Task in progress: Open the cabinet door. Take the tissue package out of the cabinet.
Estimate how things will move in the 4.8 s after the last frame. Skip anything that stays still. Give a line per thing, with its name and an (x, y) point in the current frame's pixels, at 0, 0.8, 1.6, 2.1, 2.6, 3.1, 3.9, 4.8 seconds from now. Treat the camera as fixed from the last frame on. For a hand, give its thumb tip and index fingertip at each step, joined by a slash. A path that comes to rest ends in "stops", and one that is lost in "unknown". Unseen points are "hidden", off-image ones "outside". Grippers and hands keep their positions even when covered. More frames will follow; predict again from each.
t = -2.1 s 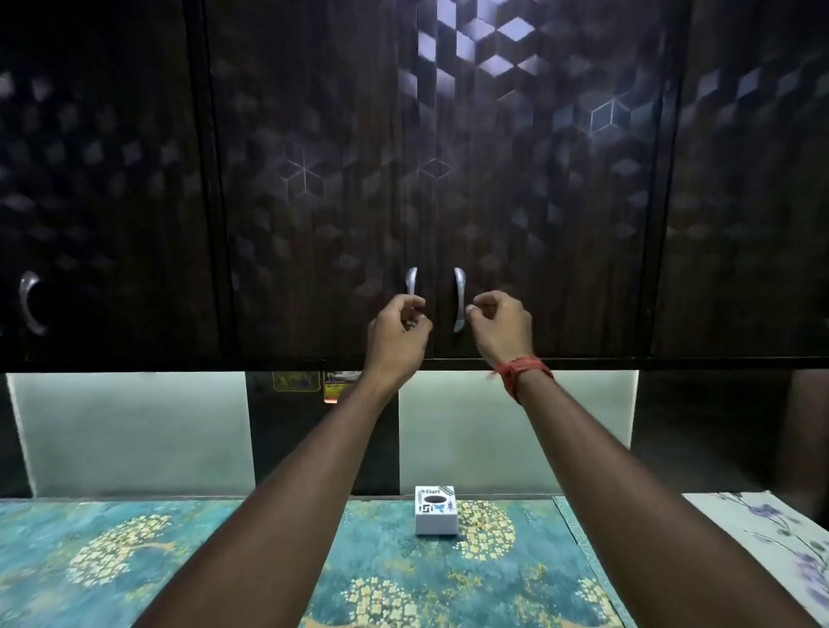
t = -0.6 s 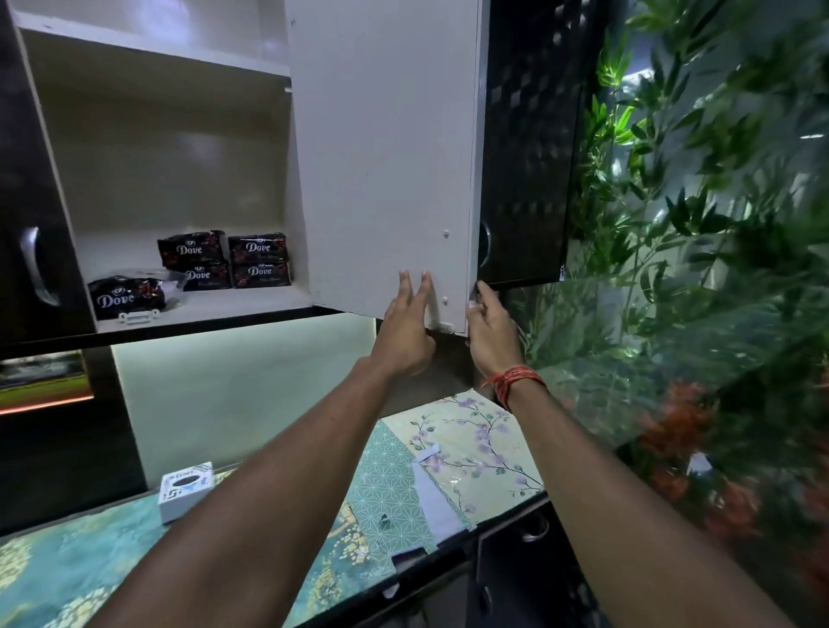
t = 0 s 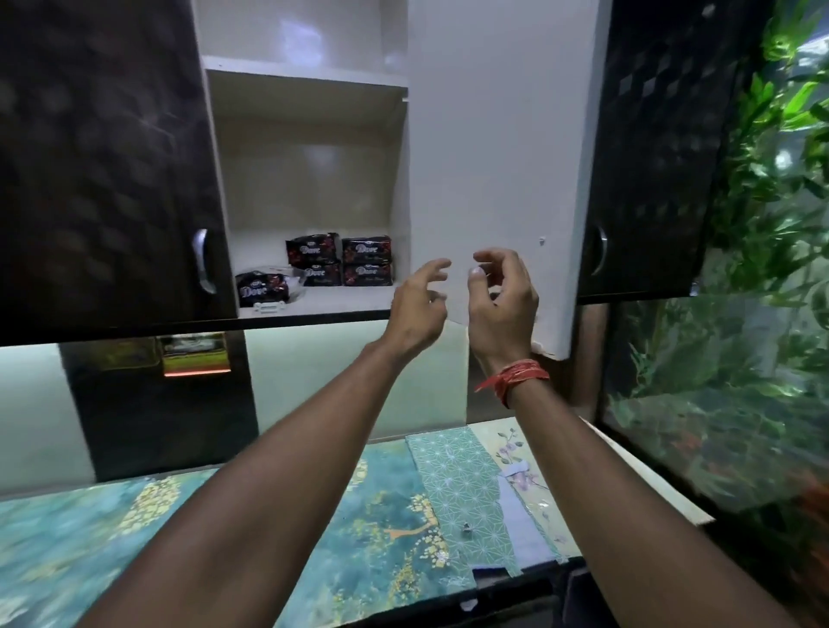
dark cabinet door with silver handle: (110, 162) (74, 174) outside outside outside outside outside hidden
black and clear Dove tissue package: (263, 287) (263, 287) (263, 287) (263, 287) (263, 287) (247, 286) (227, 339) (233, 497)
stack of white tissues: hidden hidden hidden hidden hidden hidden (204, 318) (233, 480)
left hand: (437, 303)/(448, 264) (204, 257)/(200, 250) outside outside outside (216, 282)/(215, 274) (184, 365)/(163, 333) (208, 483)/(222, 485)
right hand: (481, 268)/(478, 257) (229, 264)/(217, 268) outside outside outside (254, 274)/(260, 268) (243, 332)/(242, 324) (247, 440)/(257, 430)

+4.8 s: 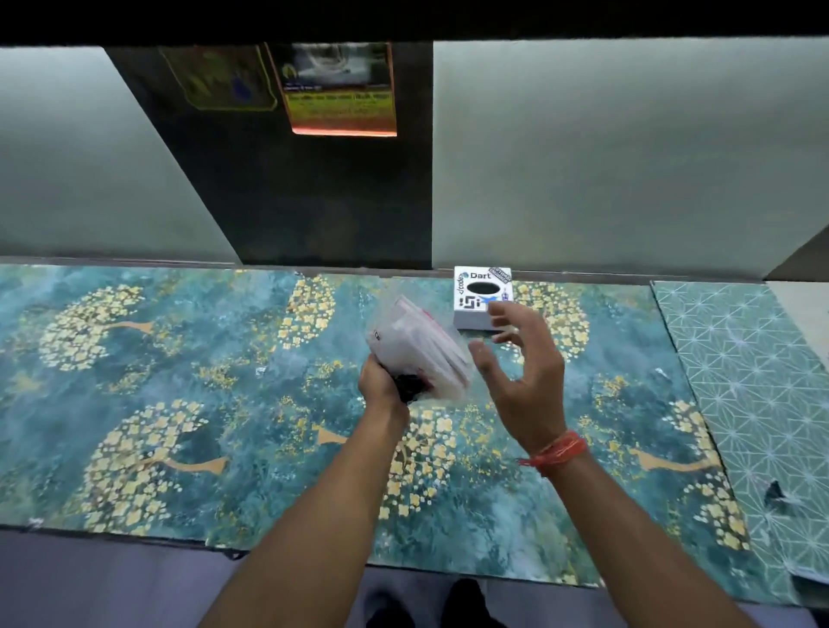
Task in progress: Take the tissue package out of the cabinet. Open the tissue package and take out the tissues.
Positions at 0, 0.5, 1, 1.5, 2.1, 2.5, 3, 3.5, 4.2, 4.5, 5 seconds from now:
black and clear Dove tissue package: (417, 363) (409, 346) (418, 356) (420, 360) (390, 368) (372, 371) (361, 337) (354, 351) stops
stack of white tissues: (420, 347) (404, 325) (417, 334) (428, 345) (429, 333) (427, 335) (409, 362) (420, 368) stops
white printed tissue box: (483, 295) (483, 295) (483, 295) (483, 295) (483, 295) (483, 295) (483, 295) (482, 298) (476, 327) (491, 333) (525, 330)
grey square tissue box base lid: hidden hidden hidden hidden hidden hidden hidden hidden hidden (463, 335) (436, 308)
left hand: (385, 344)/(401, 343) (394, 336)/(408, 344) (403, 349)/(413, 347) (393, 346)/(407, 358) (358, 363)/(371, 374) (346, 362)/(330, 363) (369, 347)/(346, 342) (426, 316)/(419, 308) (464, 320)/(455, 316) (474, 330)/(469, 325) (411, 298)/(444, 302)
right hand: (474, 339)/(485, 312) (435, 342)/(432, 318) (430, 366)/(443, 325) (434, 328)/(450, 334) (456, 335)/(462, 324) (452, 342)/(455, 338) (421, 358)/(454, 354) (481, 317)/(477, 294) (492, 318)/(484, 314) (502, 326)/(493, 327) (559, 326)/(542, 328)

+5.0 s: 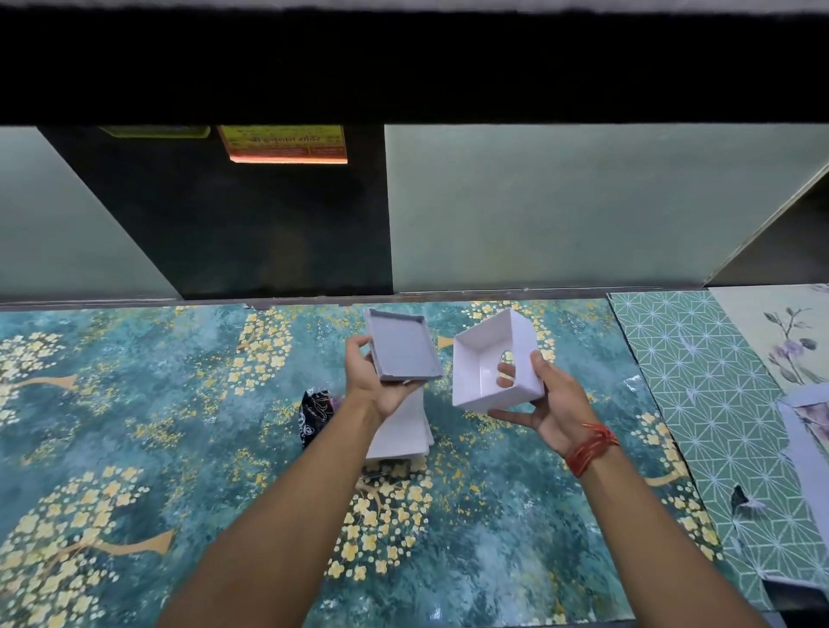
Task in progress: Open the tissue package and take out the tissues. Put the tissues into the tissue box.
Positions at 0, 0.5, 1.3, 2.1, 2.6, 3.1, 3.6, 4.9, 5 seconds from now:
stack of white tissues: (400, 427) (400, 427) (399, 414) (369, 409) (389, 391) (419, 416) (420, 415) (415, 430) (415, 430)
white printed tissue box: (496, 361) (481, 403) (488, 406) (429, 420) (408, 444) stops
left hand: (375, 335)/(410, 336) (369, 342)/(372, 339) (406, 412)/(364, 412) (369, 410)/(369, 414) (400, 378)/(393, 381) (396, 414)/(391, 403) (395, 420)/(385, 388) (391, 388)/(377, 371) (372, 366)/(367, 352)
right hand: (530, 356)/(512, 358) (513, 400)/(495, 401) (505, 381)/(495, 394) (445, 391)/(454, 431) (423, 347)/(413, 365) (440, 400)/(454, 398) (433, 407)/(452, 395) (408, 380)/(410, 368) (401, 360)/(404, 347)

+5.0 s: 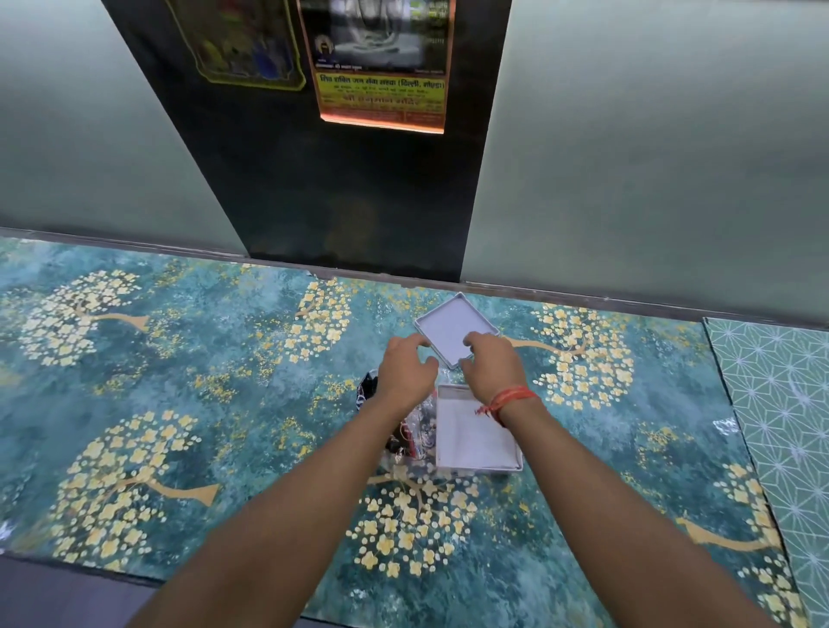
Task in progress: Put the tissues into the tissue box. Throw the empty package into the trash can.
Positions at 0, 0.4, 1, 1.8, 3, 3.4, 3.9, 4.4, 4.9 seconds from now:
white printed tissue box: (477, 438) (477, 438) (477, 438) (477, 438) (479, 472) (475, 394) (496, 391) (506, 346) (502, 317)
grey square tissue box base lid: (456, 328) (451, 320) (480, 401) (480, 426) (479, 426) (479, 428) hidden hidden hidden
left hand: (433, 358)/(430, 342) (405, 357)/(409, 327) (445, 406)/(458, 417) (441, 428)/(440, 449) (442, 423)/(439, 396) (442, 369)/(448, 399) (456, 369)/(450, 371) (477, 343)/(459, 319) (475, 331)/(481, 308)
right hand: (464, 357)/(468, 343) (457, 347)/(453, 346) (514, 400)/(512, 419) (512, 427)/(521, 444) (503, 428)/(510, 429) (516, 438)/(514, 404) (513, 375)/(521, 375) (529, 352)/(534, 351) (525, 315)/(530, 322)

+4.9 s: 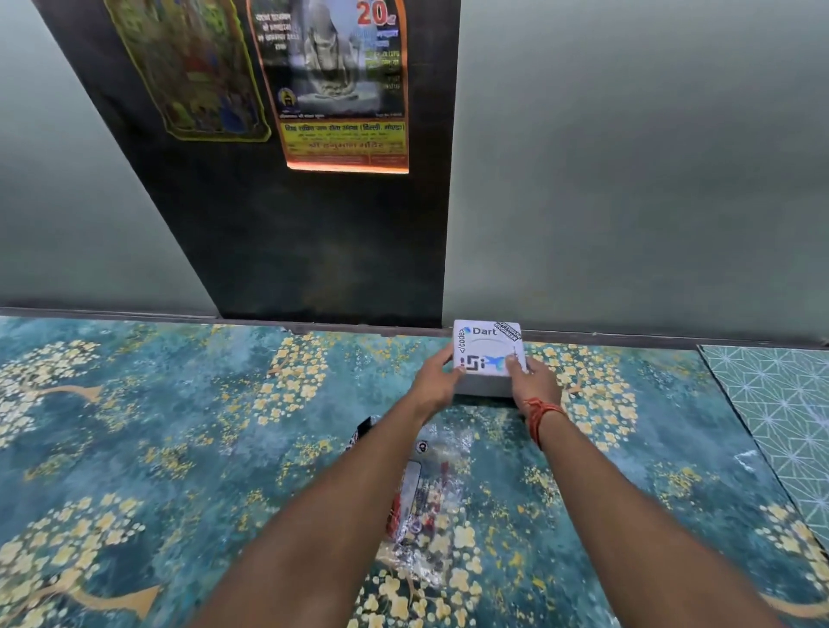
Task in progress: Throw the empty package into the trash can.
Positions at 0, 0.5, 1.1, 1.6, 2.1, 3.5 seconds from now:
black and clear Dove tissue package: (417, 499) (419, 508) (465, 500) (539, 582) (522, 530) outside
left hand: (461, 373)/(465, 349) (403, 447)/(410, 444) (420, 487)/(416, 475) (418, 547)/(462, 559) (531, 580)/(491, 519) outside
right hand: (511, 351)/(518, 360) (505, 508)/(537, 521) (521, 500)/(527, 478) (608, 543)/(630, 570) (596, 534)/(558, 538) outside

